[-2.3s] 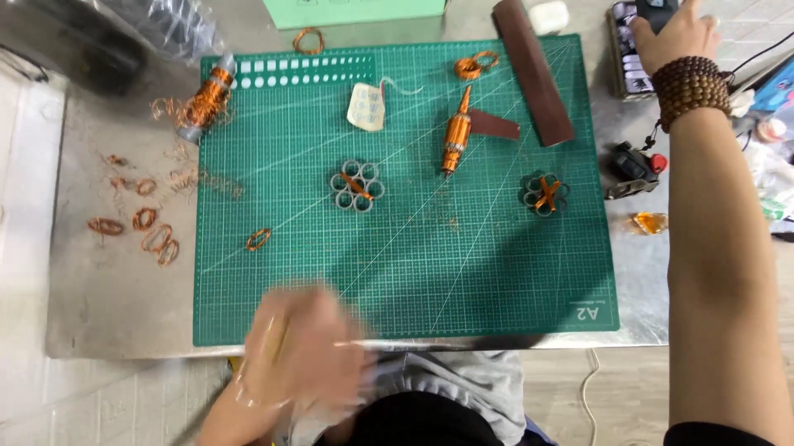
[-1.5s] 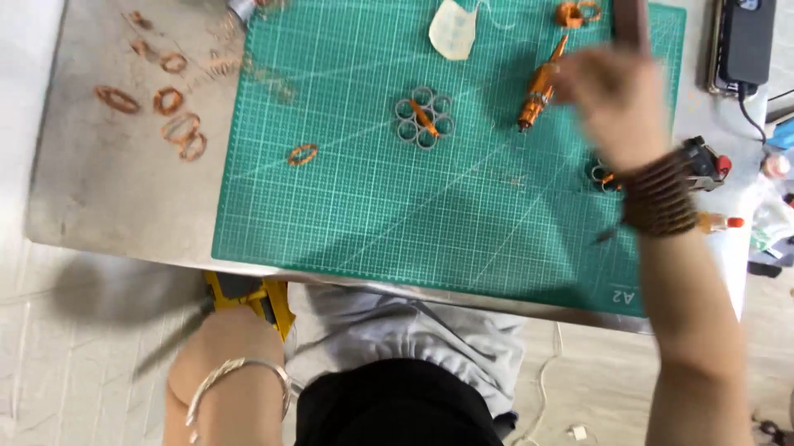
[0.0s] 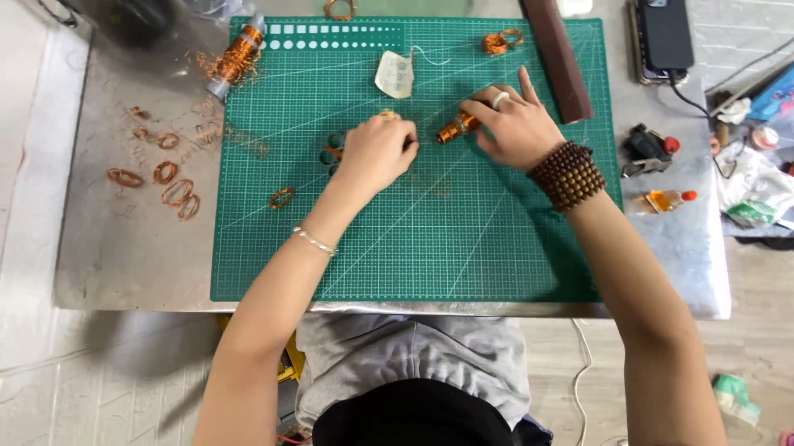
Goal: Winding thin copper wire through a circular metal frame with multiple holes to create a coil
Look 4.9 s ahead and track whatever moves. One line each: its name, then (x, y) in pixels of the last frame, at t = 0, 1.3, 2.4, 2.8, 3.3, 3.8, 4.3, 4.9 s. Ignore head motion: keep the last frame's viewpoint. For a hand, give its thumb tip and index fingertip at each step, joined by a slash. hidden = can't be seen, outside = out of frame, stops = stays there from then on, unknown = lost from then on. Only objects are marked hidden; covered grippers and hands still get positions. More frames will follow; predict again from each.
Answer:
gray multi-ring winding frame: (337, 151) (282, 172) (341, 185) (362, 221) (361, 262) (358, 278) (354, 295) hidden
tapered copper wire spool: (462, 124) (480, 114) stops
thin copper wire strand: (432, 183) (432, 183) (389, 160) (409, 174) (411, 218) (404, 251) (401, 254) (433, 286)
left hand: (415, 141)/(410, 146) (262, 152)/(263, 131) (363, 184)/(354, 171) (389, 228)/(381, 206) (383, 258)/(389, 242) (390, 281)/(400, 273) (384, 281)/(390, 275) (405, 301)/(400, 304)
right hand: (481, 128)/(463, 102) (415, 126)/(397, 116) (401, 178)/(395, 174) (433, 194)/(425, 193) (425, 242)/(416, 239) (417, 267)/(407, 258) (416, 272)/(403, 269) (457, 303)/(448, 295)

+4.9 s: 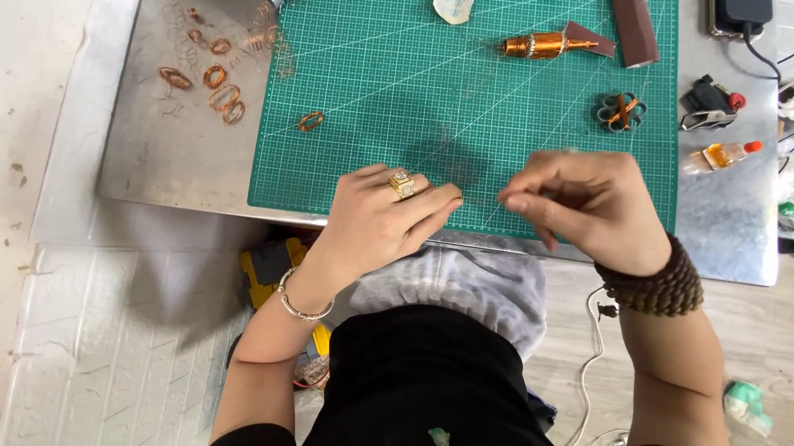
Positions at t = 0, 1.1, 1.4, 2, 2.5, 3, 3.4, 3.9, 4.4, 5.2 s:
gray multi-ring winding frame: hidden hidden hidden hidden hidden (409, 224) (409, 233) (415, 209) (417, 130) (451, 156)
thin copper wire strand: (481, 198) (482, 215) (483, 201) (485, 210) (489, 209) (488, 219) (478, 192) (480, 168) (467, 170) (468, 203)
left hand: (458, 194)/(453, 198) (461, 201)/(446, 202) (457, 209)/(463, 202) (446, 201)/(450, 194) (448, 204)/(456, 202) (447, 204)/(456, 210) (437, 208)/(442, 223) (420, 188)/(443, 186) (411, 138)/(401, 88) (436, 157)/(458, 118)
right hand: (514, 197)/(505, 190) (507, 233)/(511, 246) (528, 229)/(504, 193) (517, 203)/(533, 221) (548, 204)/(542, 216) (560, 234)/(552, 242) (520, 197)/(524, 200) (517, 160)/(515, 163) (487, 182)/(480, 193) (481, 196)/(481, 210)

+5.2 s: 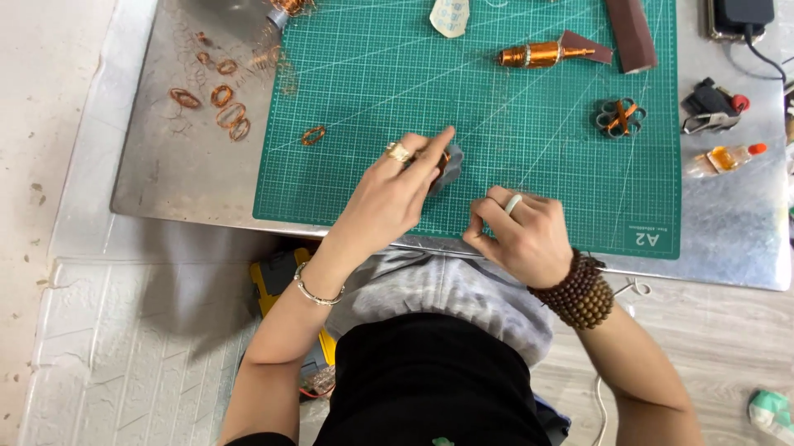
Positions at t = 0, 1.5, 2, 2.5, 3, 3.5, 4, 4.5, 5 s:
gray multi-ring winding frame: (445, 166) hidden (443, 230) (453, 194) (449, 188) (435, 187) (429, 183) (421, 203) (384, 215)
thin copper wire strand: (465, 211) (458, 200) (480, 194) (498, 196) (490, 165) (479, 211) (485, 202) (466, 209) (437, 226)
left hand: (431, 166)/(450, 129) (441, 171)/(456, 144) (446, 211)/(471, 179) (444, 198)/(451, 144) (444, 188)/(431, 149) (416, 179)/(417, 145) (404, 172)/(410, 138) (404, 178)/(415, 152) (356, 181)/(395, 194)
right hand: (477, 204)/(478, 217) (467, 212)/(466, 216) (487, 196)/(482, 198) (479, 209)/(481, 210) (467, 217)/(481, 213) (475, 224)/(483, 195) (484, 228)/(491, 205) (496, 215)/(485, 216) (475, 245)/(463, 236)

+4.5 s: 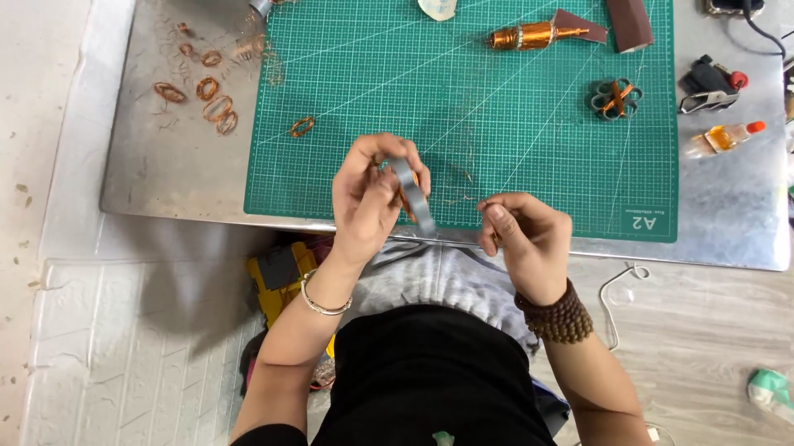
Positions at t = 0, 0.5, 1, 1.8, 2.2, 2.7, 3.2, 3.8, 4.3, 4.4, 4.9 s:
gray multi-ring winding frame: (412, 196) (373, 209) (378, 200) (378, 195) (370, 194) (380, 204) (389, 215) (389, 230) (403, 224) (403, 223) (400, 206)
thin copper wire strand: (459, 201) (430, 219) (430, 240) (440, 213) (426, 222) (446, 223) (416, 201) (423, 198) (451, 190) (453, 185) (436, 204)
left hand: (393, 170)/(404, 143) (343, 175)/(384, 187) (407, 192)/(389, 199) (379, 153)/(374, 183) (354, 159)/(366, 181) (370, 167)/(382, 194) (380, 180)/(390, 203) (387, 196)/(395, 216) (412, 184)/(402, 217) (418, 182)/(405, 213) (411, 161)/(409, 200)
right hand: (490, 206)/(478, 207) (469, 236)/(457, 228) (464, 259)/(452, 254) (483, 252)/(478, 254) (475, 247)/(462, 271) (496, 225)/(490, 215) (426, 197)/(421, 196) (447, 189)/(435, 187) (466, 191)/(451, 183) (474, 185)/(457, 180) (461, 191)/(457, 185)

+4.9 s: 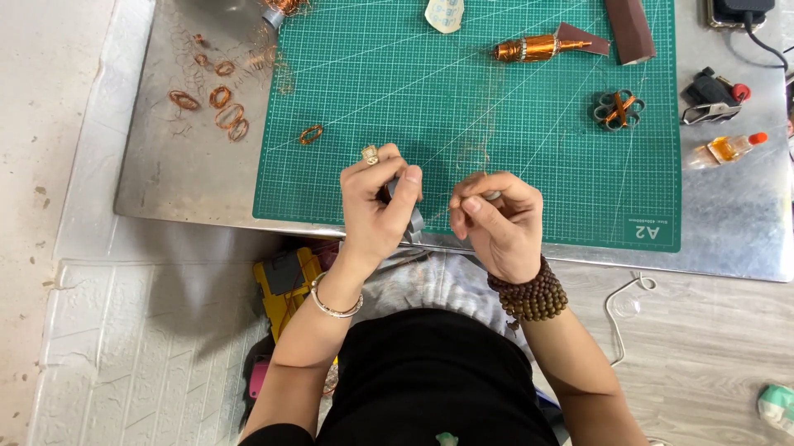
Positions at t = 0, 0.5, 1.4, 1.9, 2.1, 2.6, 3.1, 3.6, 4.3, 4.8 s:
gray multi-ring winding frame: (406, 211) (421, 222) (421, 217) (422, 217) (427, 221) (442, 236) (436, 227) (429, 223) (419, 217) (412, 210)
thin copper wire strand: (440, 209) (460, 188) (467, 190) (484, 193) (476, 202) (463, 216) (474, 170) (490, 180) (475, 226) (470, 220)
left hand: (417, 167)/(415, 205) (441, 175)/(455, 202) (465, 195)/(468, 190) (464, 193)/(468, 191) (470, 203)/(477, 197) (483, 248)/(472, 250) (483, 242)/(474, 232) (458, 192)/(451, 200) (453, 216)/(432, 226) (443, 217)/(425, 224)
right hand: (466, 197)/(462, 191) (471, 182)/(473, 184) (474, 196)/(475, 189) (509, 214)/(507, 211) (485, 203)/(479, 199) (467, 242)/(450, 204) (482, 167)/(507, 203) (558, 152)/(556, 198) (498, 248)/(490, 228) (519, 232)/(500, 228)

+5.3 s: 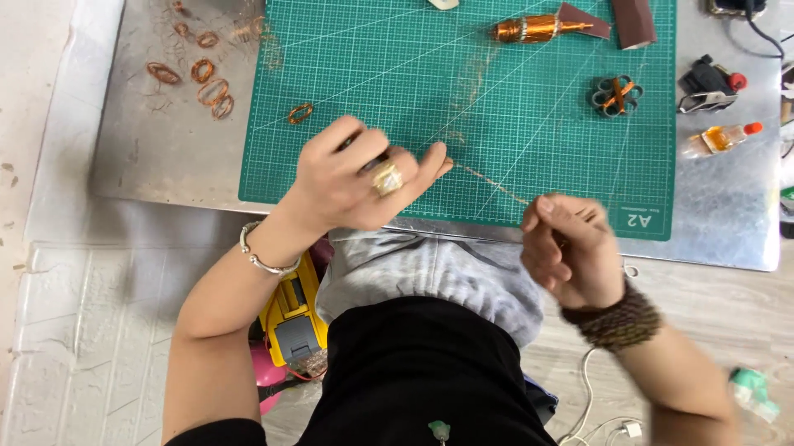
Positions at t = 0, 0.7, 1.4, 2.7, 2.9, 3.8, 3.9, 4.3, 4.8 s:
gray multi-ring winding frame: (408, 182) (413, 164) (431, 206) (409, 215) (409, 218) (415, 207) (418, 208) (427, 213) (418, 215)
thin copper wire strand: (490, 182) (499, 184) (487, 204) (469, 156) (471, 149) (483, 136) (487, 136) (484, 174) (477, 173)
left hand: (449, 151)/(439, 144) (457, 163)/(440, 170) (483, 200)/(470, 196) (431, 163)/(429, 202) (438, 161)/(447, 176) (452, 156)/(458, 164) (457, 160)/(461, 171) (470, 174)/(482, 174) (463, 181)/(480, 161)
right hand: (534, 211)/(524, 233) (524, 249)/(536, 236) (496, 214)/(494, 210) (516, 141)/(503, 142) (509, 142)/(490, 141) (506, 171)/(525, 147) (513, 174)/(521, 163) (493, 191)/(471, 213) (474, 209)/(478, 232)

